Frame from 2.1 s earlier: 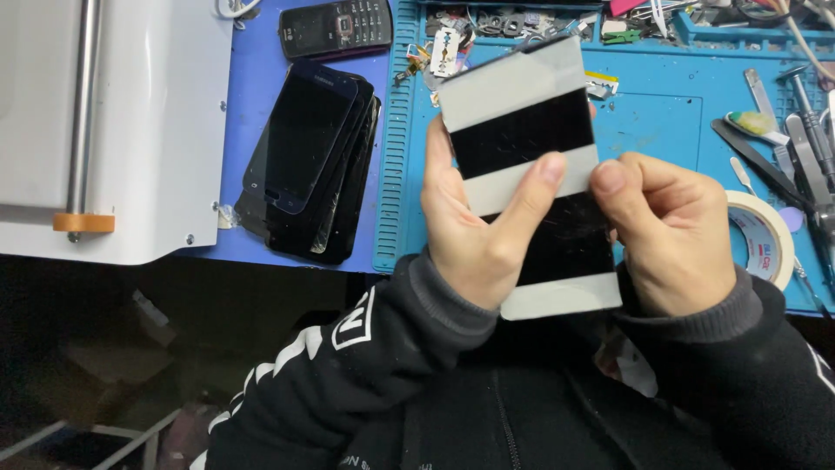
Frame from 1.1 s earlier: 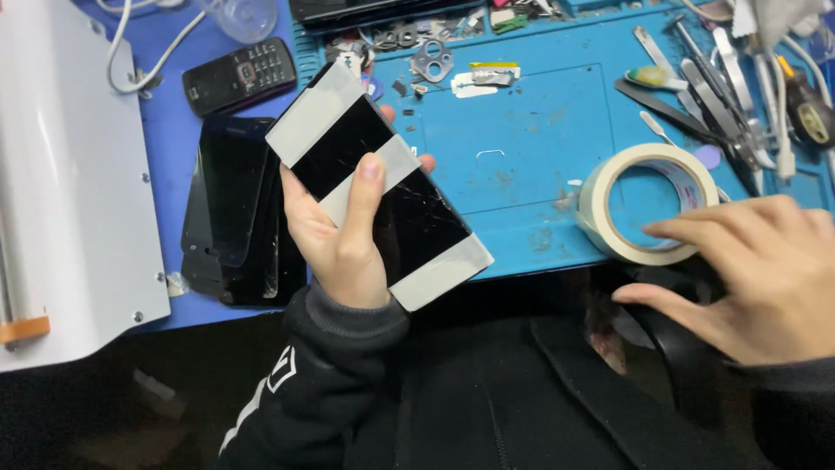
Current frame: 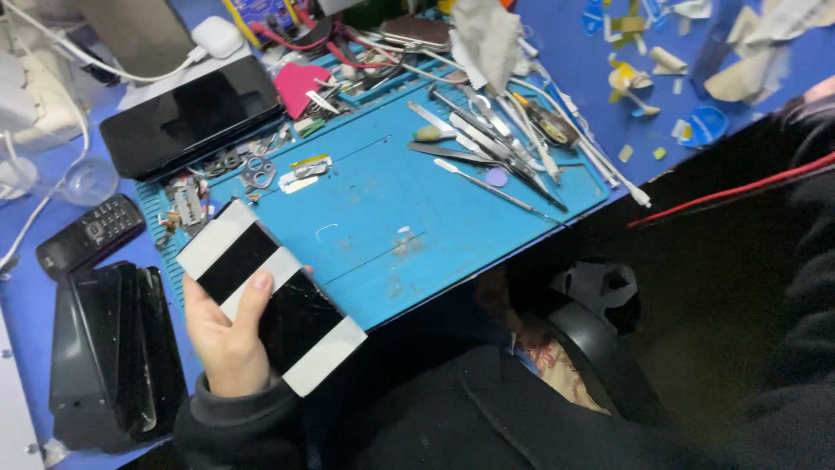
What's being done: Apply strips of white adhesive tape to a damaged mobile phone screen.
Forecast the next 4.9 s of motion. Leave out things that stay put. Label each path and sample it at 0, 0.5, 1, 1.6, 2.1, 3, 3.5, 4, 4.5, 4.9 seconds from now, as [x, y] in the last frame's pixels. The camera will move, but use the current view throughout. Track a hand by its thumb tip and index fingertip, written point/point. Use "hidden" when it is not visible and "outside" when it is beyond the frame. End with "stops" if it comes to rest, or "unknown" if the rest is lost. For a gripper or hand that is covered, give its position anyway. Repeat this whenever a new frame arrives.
cracked black phone with white tape strips: [269, 298] [272, 289] [270, 288] [240, 290] [266, 287] [274, 285] [276, 282] [272, 279] [267, 279] [254, 280]
left hand: [263, 277]/[214, 235] [264, 270]/[220, 242] [257, 278]/[206, 259] [241, 276]/[187, 256] [258, 277]/[200, 258] [267, 277]/[200, 260] [264, 276]/[188, 261] [262, 274]/[187, 256] [256, 268]/[189, 253] [236, 265]/[200, 242]

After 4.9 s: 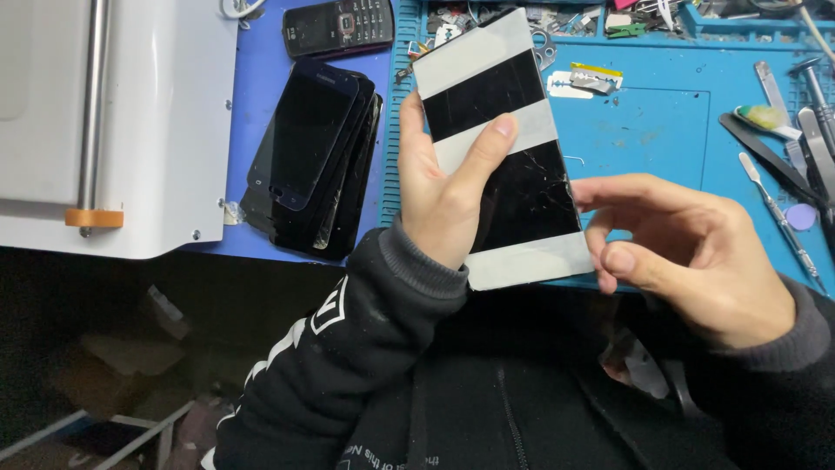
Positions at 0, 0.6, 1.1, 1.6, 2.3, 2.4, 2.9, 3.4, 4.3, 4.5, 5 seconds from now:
cracked black phone with white tape strips: [502, 151] [531, 176] [520, 161] [529, 175] [546, 236] [554, 244] [546, 237] [563, 249] [544, 238] [533, 230] [532, 237]
left hand: [505, 126]/[468, 76] [551, 155]/[490, 102] [535, 143]/[479, 87] [541, 153]/[498, 100] [557, 152]/[521, 136] [570, 166]/[531, 147] [550, 150]/[515, 132] [566, 157]/[530, 147] [558, 152]/[519, 140] [546, 146]/[508, 129] [551, 154]/[511, 134]
right hand: [600, 253]/[580, 197] [602, 176]/[617, 225] [592, 189]/[601, 210] [625, 156]/[595, 153] [592, 194]/[607, 228] [603, 175]/[612, 230] [594, 187]/[597, 215] [607, 151]/[603, 201] [593, 172]/[599, 208] [580, 203]/[580, 203] [588, 191]/[586, 201]

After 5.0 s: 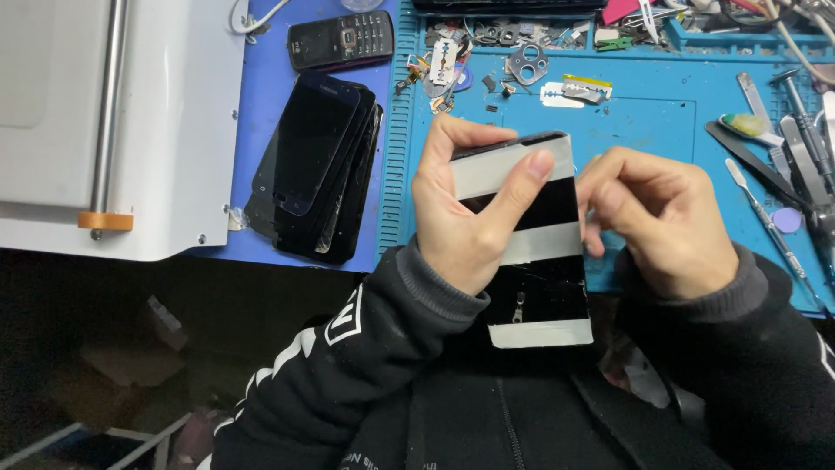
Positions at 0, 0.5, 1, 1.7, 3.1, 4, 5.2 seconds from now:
cracked black phone with white tape strips: [528, 244] [539, 256] [534, 262] [541, 355] [552, 373] [553, 375] [561, 373]
left hand: [544, 164]/[506, 146] [553, 171]/[519, 155] [564, 186]/[529, 164] [569, 278]/[586, 267] [585, 307]/[578, 318] [590, 313]/[587, 323] [594, 310]/[584, 325]
right hand: [583, 200]/[581, 209] [596, 187]/[598, 214] [594, 188]/[592, 220] [619, 275]/[608, 267] [574, 268]/[623, 261] [614, 287]/[627, 295] [586, 272]/[633, 270]

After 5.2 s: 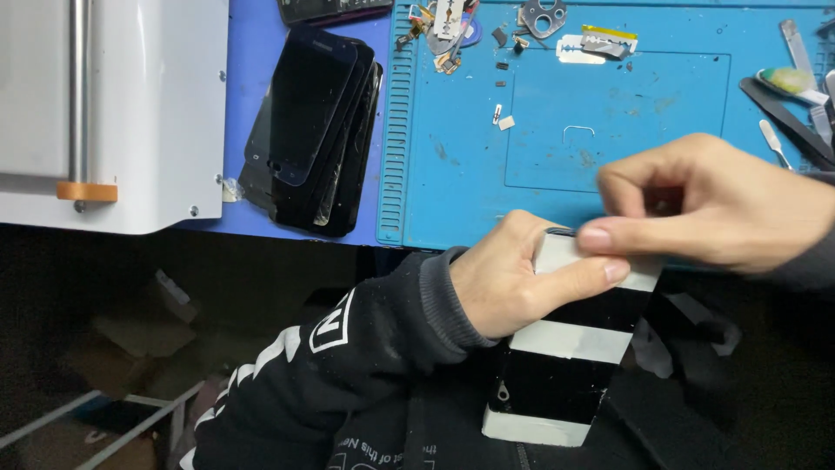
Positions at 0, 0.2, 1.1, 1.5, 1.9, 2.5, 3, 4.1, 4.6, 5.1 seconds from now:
left hand: [610, 274]/[598, 290] [615, 271]/[628, 262] [620, 276]/[594, 307] [622, 280]/[605, 305] [654, 273]/[641, 279] [625, 286]/[613, 313] [646, 280]/[632, 295] [637, 276]/[617, 296] [614, 282]/[591, 306] [620, 275]/[616, 283]
right hand: [600, 234]/[651, 231] [624, 235]/[632, 230] [590, 234]/[601, 237] [607, 234]/[608, 234] [566, 220]/[614, 217] [604, 240]/[613, 254] [569, 226]/[621, 224] [576, 231]/[609, 226] [611, 241]/[624, 245] [652, 254]/[646, 258]

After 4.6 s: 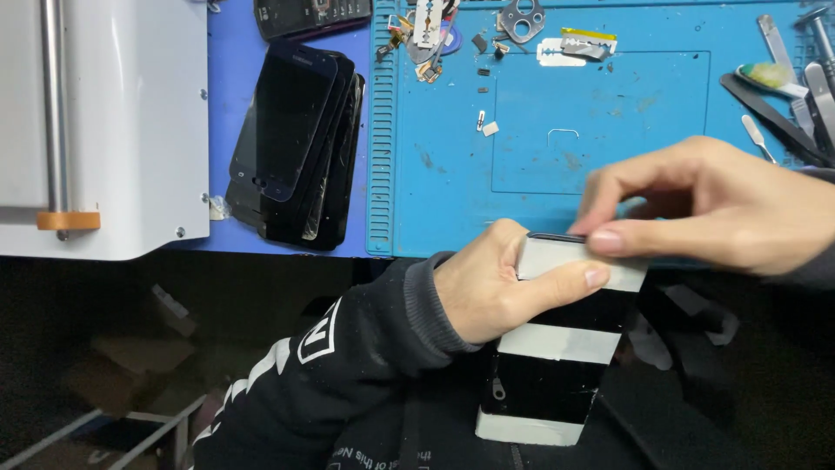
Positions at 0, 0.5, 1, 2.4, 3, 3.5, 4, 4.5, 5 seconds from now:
cracked black phone with white tape strips: [560, 342] [557, 341] [545, 335] [553, 340] [556, 343] [556, 347] [546, 345] [543, 343] [551, 345]
left hand: [596, 283]/[577, 307] [598, 275]/[597, 283] [577, 274]/[578, 281] [594, 278]/[600, 274] [594, 284]/[593, 285] [596, 288]/[596, 285] [577, 287]/[571, 295] [574, 281]/[588, 271] [577, 285]/[589, 281]
right hand: [594, 242]/[609, 244] [634, 252]/[630, 257] [575, 241]/[605, 251] [615, 248]/[615, 244] [602, 248]/[617, 259] [597, 246]/[616, 259] [593, 252]/[612, 256] [599, 253]/[608, 256] [623, 263]/[611, 262]

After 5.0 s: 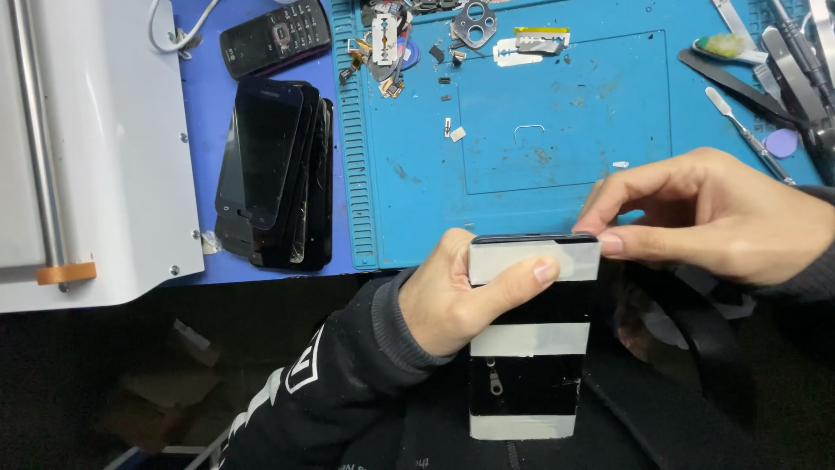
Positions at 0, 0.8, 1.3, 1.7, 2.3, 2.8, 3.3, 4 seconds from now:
cracked black phone with white tape strips: [528, 338] [542, 346] [535, 341] [543, 344] [547, 344] [543, 345] [545, 339] [553, 339]
left hand: [546, 274]/[563, 268] [572, 287]/[576, 282] [559, 278]/[577, 261] [566, 283]/[564, 290] [581, 281]/[563, 303] [575, 281]/[546, 310] [575, 274]/[556, 299] [588, 273]/[560, 303]
right hand: [603, 245]/[593, 245] [593, 244]/[609, 256] [646, 256]/[608, 233] [575, 238]/[604, 248] [561, 246]/[616, 246] [536, 240]/[594, 238] [540, 230]/[597, 228] [549, 232]/[606, 235]

